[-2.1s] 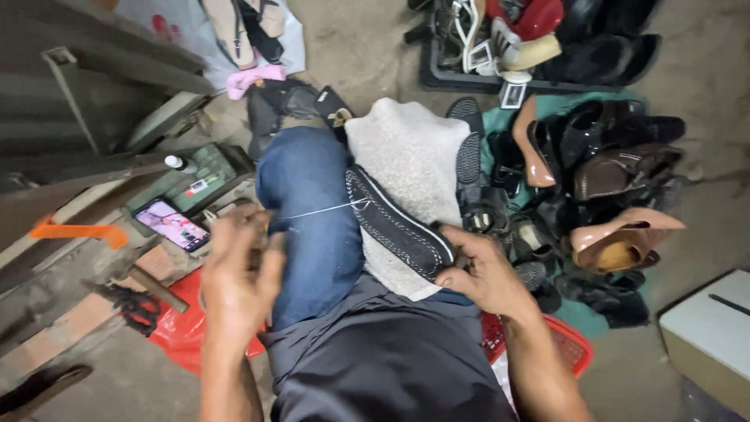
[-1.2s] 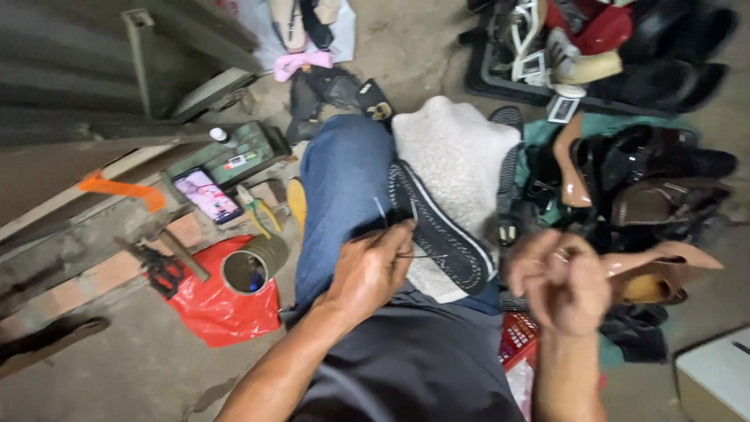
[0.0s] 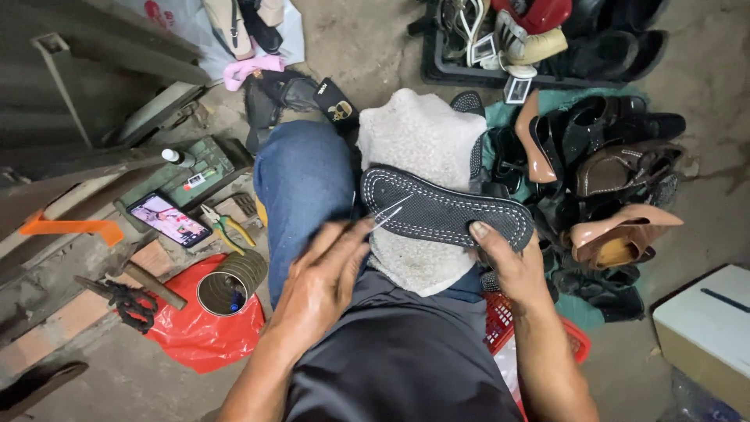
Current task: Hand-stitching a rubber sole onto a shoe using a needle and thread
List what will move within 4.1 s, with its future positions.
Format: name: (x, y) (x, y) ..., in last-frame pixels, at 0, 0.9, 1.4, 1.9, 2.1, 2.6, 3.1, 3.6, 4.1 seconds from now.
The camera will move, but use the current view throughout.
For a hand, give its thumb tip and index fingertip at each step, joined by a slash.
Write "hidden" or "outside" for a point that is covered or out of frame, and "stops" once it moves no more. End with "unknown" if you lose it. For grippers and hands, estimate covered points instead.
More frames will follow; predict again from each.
black rubber-soled sandal with white stitching: (445, 212) (445, 218) (414, 236) (382, 237) (377, 238) (374, 237) (374, 238) (409, 230) (409, 230)
stitching awl needle: (380, 222) (399, 213) (378, 213) (355, 213) (354, 214) (355, 212) (350, 215) (307, 235) (345, 239)
white thread: (393, 206) (407, 203) (412, 219) (418, 235) (414, 199) (386, 224) (380, 215) (338, 221) (350, 220)
left hand: (362, 248)/(378, 226) (374, 245)/(400, 222) (356, 244)/(382, 214) (346, 229)/(346, 212) (345, 227)/(346, 217) (353, 213)/(355, 223) (361, 227)/(348, 219) (322, 245)/(298, 253) (343, 242)/(340, 230)
right hand: (474, 230)/(470, 235) (470, 241)/(464, 235) (420, 273)/(430, 234) (454, 263)/(451, 258) (471, 208)/(484, 179) (406, 248)/(400, 246) (397, 231)/(374, 199) (432, 258)/(434, 273) (362, 313)/(385, 217)

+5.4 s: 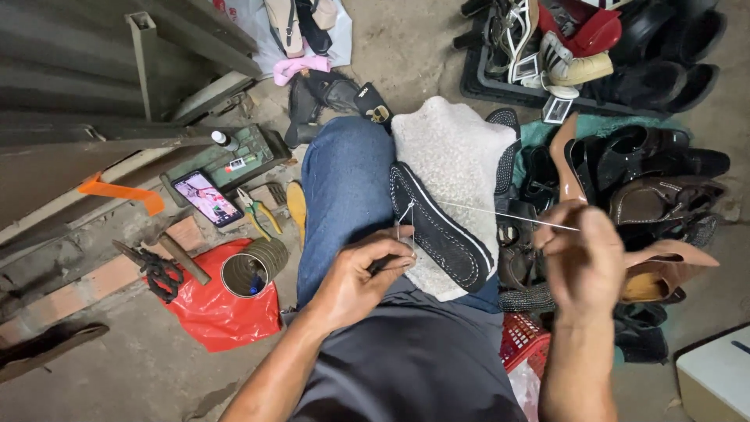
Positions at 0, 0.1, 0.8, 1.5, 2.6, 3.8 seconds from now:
black rubber-soled sandal with white stitching: (441, 230) (441, 230) (441, 230) (440, 225) (472, 219) (413, 237)
stitching awl needle: (387, 263) (388, 262) (388, 271) (395, 270) (434, 212) (388, 212)
white thread: (498, 215) (524, 223) (401, 220) (406, 220) (439, 205) (431, 213)
left hand: (401, 272)/(412, 264) (403, 270)/(411, 263) (395, 260)/(398, 272) (392, 256)/(398, 244) (407, 239)/(436, 220) (381, 227)/(380, 214)
right hand: (586, 217)/(565, 226) (628, 227)/(601, 238) (447, 307)/(454, 226) (455, 293)/(461, 260) (502, 234)/(497, 238) (515, 209)/(539, 196)

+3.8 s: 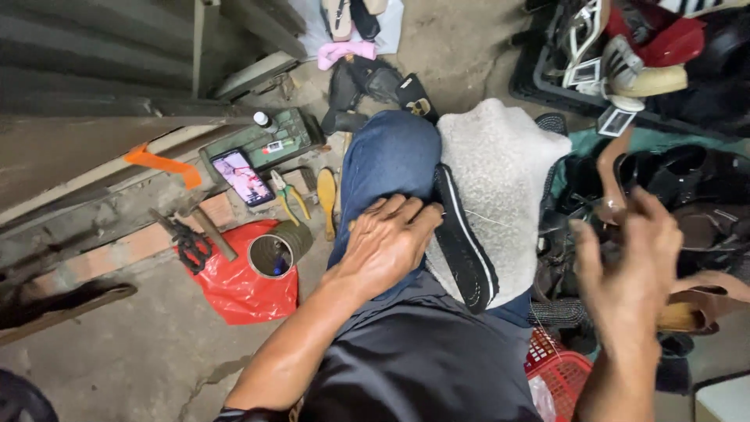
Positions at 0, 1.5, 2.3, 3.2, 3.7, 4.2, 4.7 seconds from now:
black rubber-soled sandal with white stitching: (463, 240) (455, 239) (444, 238) (485, 233) (478, 237) (489, 235) (500, 228)
stitching awl needle: (441, 211) (430, 215) (411, 227) (450, 222) (425, 268) (437, 281) (447, 225)
white thread: (486, 219) (467, 218) (418, 204) (449, 201) (564, 239) (463, 232) (468, 219)
left hand: (430, 225)/(431, 212) (441, 227)/(418, 221) (408, 227)/(407, 202) (445, 212)/(445, 213) (440, 271)/(448, 272) (444, 279)/(450, 274) (432, 252)/(445, 229)
right hand: (575, 227)/(605, 217) (479, 241)/(469, 201) (421, 321)/(455, 229) (501, 289)/(511, 279) (627, 252)/(601, 276) (501, 287)/(497, 237) (537, 249)/(529, 276)

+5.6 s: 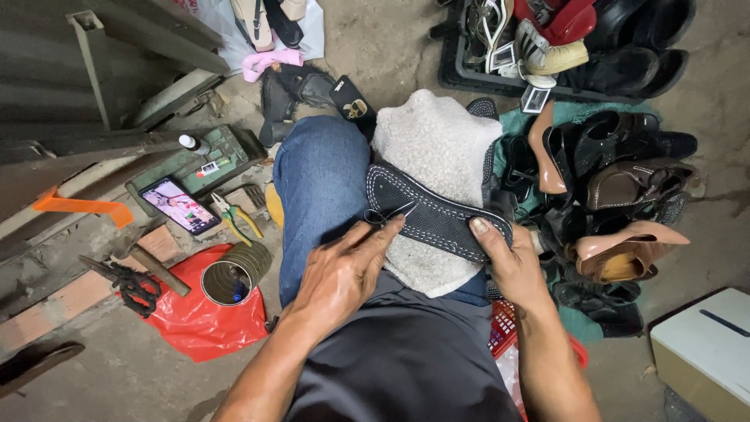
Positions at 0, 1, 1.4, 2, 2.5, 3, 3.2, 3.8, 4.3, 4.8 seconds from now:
black rubber-soled sandal with white stitching: (437, 217) (400, 234) (396, 234) (393, 233) (390, 231) (390, 231) (390, 231) (412, 227) (420, 225) (409, 228)
stitching awl needle: (401, 215) (375, 218) (374, 218) (375, 218) (297, 237) (351, 230) (366, 226) (374, 256) (371, 238) (329, 253)
white thread: (403, 207) (431, 215) (400, 214) (397, 214) (347, 220) (366, 211) (368, 211) (375, 221) (389, 215) (359, 220)
left hand: (380, 245)/(404, 225) (358, 235)/(370, 216) (355, 225)/(378, 221) (378, 228)/(376, 219) (334, 254)/(291, 252) (356, 233)/(350, 225) (358, 228)/(361, 203) (381, 254)/(373, 277) (386, 243)/(385, 236) (337, 252)/(336, 219)
right hand: (474, 220)/(469, 249) (480, 252)/(476, 264) (411, 222)/(407, 210) (412, 226)/(395, 207) (437, 242)/(430, 242) (418, 306)/(422, 255) (381, 297)/(406, 212) (425, 278)/(426, 229) (443, 261)/(446, 249) (421, 284)/(456, 279)

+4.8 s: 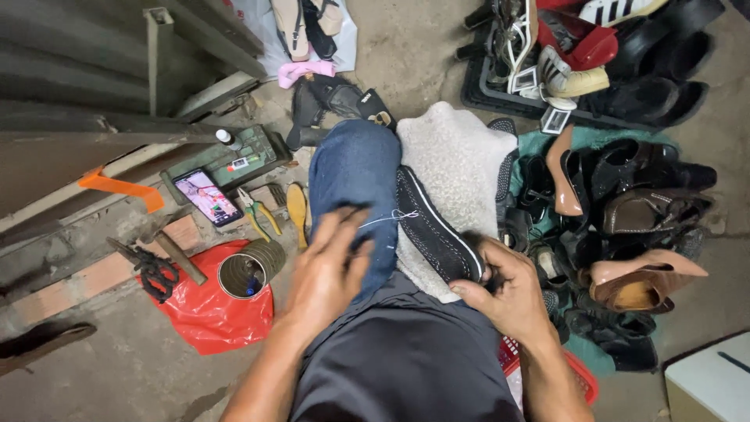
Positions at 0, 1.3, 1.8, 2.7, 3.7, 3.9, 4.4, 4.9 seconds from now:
black rubber-soled sandal with white stitching: (437, 230) (447, 227) (463, 225) (462, 224) (432, 237) (428, 236) (424, 239) (419, 239)
stitching awl needle: (359, 247) (424, 263) (421, 222) (438, 222) (404, 221) (406, 221) (404, 227) (398, 227)
white thread: (390, 218) (427, 234) (437, 219) (441, 216) (496, 232) (479, 232) (436, 229) (433, 231)
left hand: (367, 248)/(368, 216) (423, 249)/(424, 253) (398, 245)/(414, 220) (409, 249)/(438, 232) (387, 242)/(407, 219) (384, 251)/(401, 217) (393, 240)/(397, 229) (387, 237)/(388, 229)
right hand: (447, 284)/(481, 283) (459, 258)/(465, 258) (487, 243)/(485, 235) (486, 247)/(482, 240) (520, 222)/(543, 223) (448, 235)/(455, 200) (463, 246)/(456, 230) (454, 254)/(445, 207)

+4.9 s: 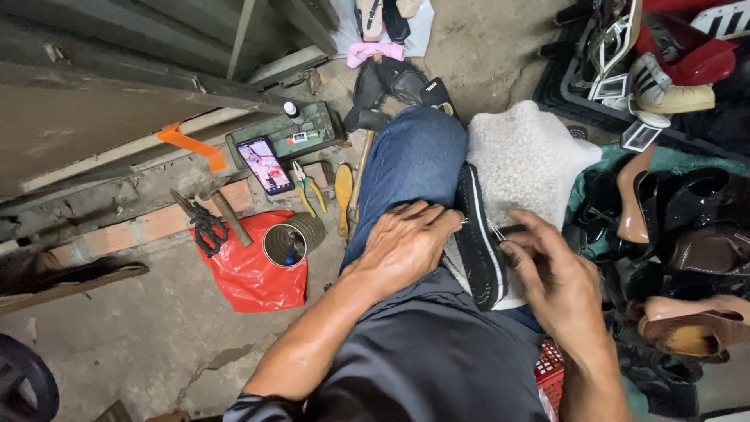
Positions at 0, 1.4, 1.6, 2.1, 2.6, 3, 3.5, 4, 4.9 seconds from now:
black rubber-soled sandal with white stitching: (479, 238) (488, 230) (493, 234) (501, 233) (497, 235) (496, 234) (495, 238) (501, 234) (515, 228)
stitching awl needle: (462, 222) (451, 251) (473, 258) (456, 239) (412, 224) (466, 268) (471, 275) (479, 273) (491, 223)
white thread: (496, 232) (460, 225) (470, 224) (474, 222) (442, 213) (473, 220) (551, 271) (490, 230) (496, 218)
left hand: (448, 229)/(450, 222) (453, 260)/(440, 265) (470, 246)/(434, 267) (463, 243)/(471, 234) (404, 228)/(411, 203) (456, 256)/(469, 249) (453, 262)/(475, 236) (465, 256)/(487, 249) (460, 248)/(487, 233)
right hand: (514, 260)/(515, 210) (489, 279)/(504, 224) (499, 285)/(510, 254) (513, 275)/(526, 283) (511, 273)/(522, 281) (505, 289)/(515, 278) (647, 292)/(612, 290) (516, 266)/(517, 274) (547, 247)/(537, 279)

